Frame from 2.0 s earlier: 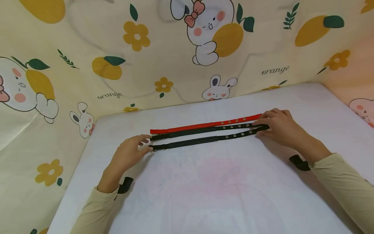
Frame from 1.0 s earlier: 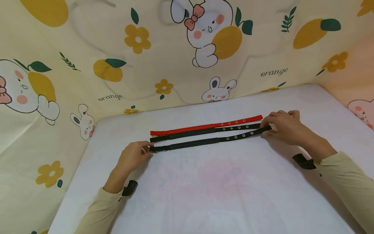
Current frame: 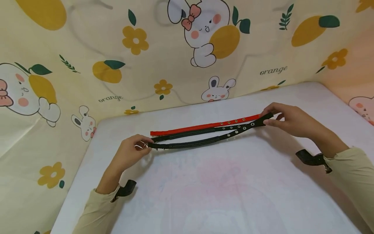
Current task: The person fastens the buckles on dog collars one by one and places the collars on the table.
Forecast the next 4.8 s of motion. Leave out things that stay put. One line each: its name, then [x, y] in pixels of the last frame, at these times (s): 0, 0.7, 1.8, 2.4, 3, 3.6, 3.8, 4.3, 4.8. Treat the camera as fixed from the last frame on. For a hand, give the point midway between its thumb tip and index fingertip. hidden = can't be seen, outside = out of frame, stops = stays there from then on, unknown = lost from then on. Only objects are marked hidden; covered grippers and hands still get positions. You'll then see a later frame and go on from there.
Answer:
black dog collar with metal buckle: [209, 141] [209, 144] [205, 147] [204, 138] [203, 144] [204, 146] [205, 149] stops
left hand: [155, 147] [158, 147] [163, 124] [175, 119] [182, 124] [186, 127] [187, 127] [192, 131] [196, 135]
right hand: [266, 120] [261, 121] [245, 102] [223, 101] [212, 118] [209, 124] [208, 127] [206, 132] [203, 136]

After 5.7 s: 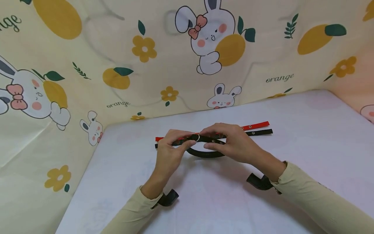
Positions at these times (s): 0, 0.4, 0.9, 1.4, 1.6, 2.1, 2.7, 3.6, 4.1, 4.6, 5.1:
black dog collar with metal buckle: [209, 155] [205, 153] [205, 149] [205, 151] [205, 152] [205, 153] [207, 156] [206, 161] [203, 160] [208, 162] [206, 157]
left hand: [199, 137] [188, 131] [190, 132] [194, 136] [196, 136] [198, 138] [200, 141] [197, 136] stops
right hand: [206, 141] [211, 133] [211, 133] [210, 136] [209, 137] [208, 139] [207, 141] [210, 136] [208, 136] [208, 129] [207, 131]

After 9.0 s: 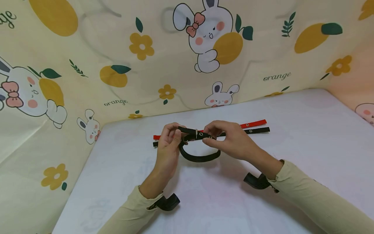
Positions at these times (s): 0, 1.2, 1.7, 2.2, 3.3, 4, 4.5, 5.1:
black dog collar with metal buckle: [201, 159] [198, 156] [198, 157] [197, 163] [196, 165] [199, 162] stops
left hand: [184, 128] [186, 128] [184, 126] [188, 130] [186, 129] [189, 131] [193, 133] [194, 133]
right hand: [207, 138] [205, 138] [205, 137] [203, 137] [202, 140] [205, 130] stops

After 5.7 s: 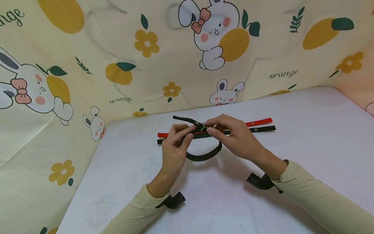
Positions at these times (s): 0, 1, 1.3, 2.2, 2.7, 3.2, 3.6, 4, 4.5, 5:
black dog collar with metal buckle: [202, 158] [200, 157] [201, 157] [200, 156] [199, 151] [199, 148] [201, 146] [201, 147] [204, 152] [206, 155]
left hand: [198, 130] [186, 123] [188, 127] [194, 129] [190, 130] [193, 129] [192, 129] [190, 127] [200, 133] [203, 135]
right hand: [210, 129] [209, 131] [210, 129] [209, 131] [210, 132] [213, 126] [216, 122] [216, 123] [209, 127] [208, 129]

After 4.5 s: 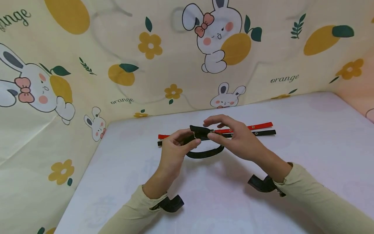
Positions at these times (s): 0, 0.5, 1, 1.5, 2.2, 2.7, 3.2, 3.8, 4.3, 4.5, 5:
left hand: [201, 135] [204, 137] [204, 137] [204, 138] [203, 136] [198, 133] [193, 133] [196, 133] [188, 127] [184, 123] [182, 119]
right hand: [210, 130] [209, 131] [208, 134] [212, 137] [208, 137] [209, 134] [210, 132] [209, 134] [215, 128] [216, 127] [220, 124]

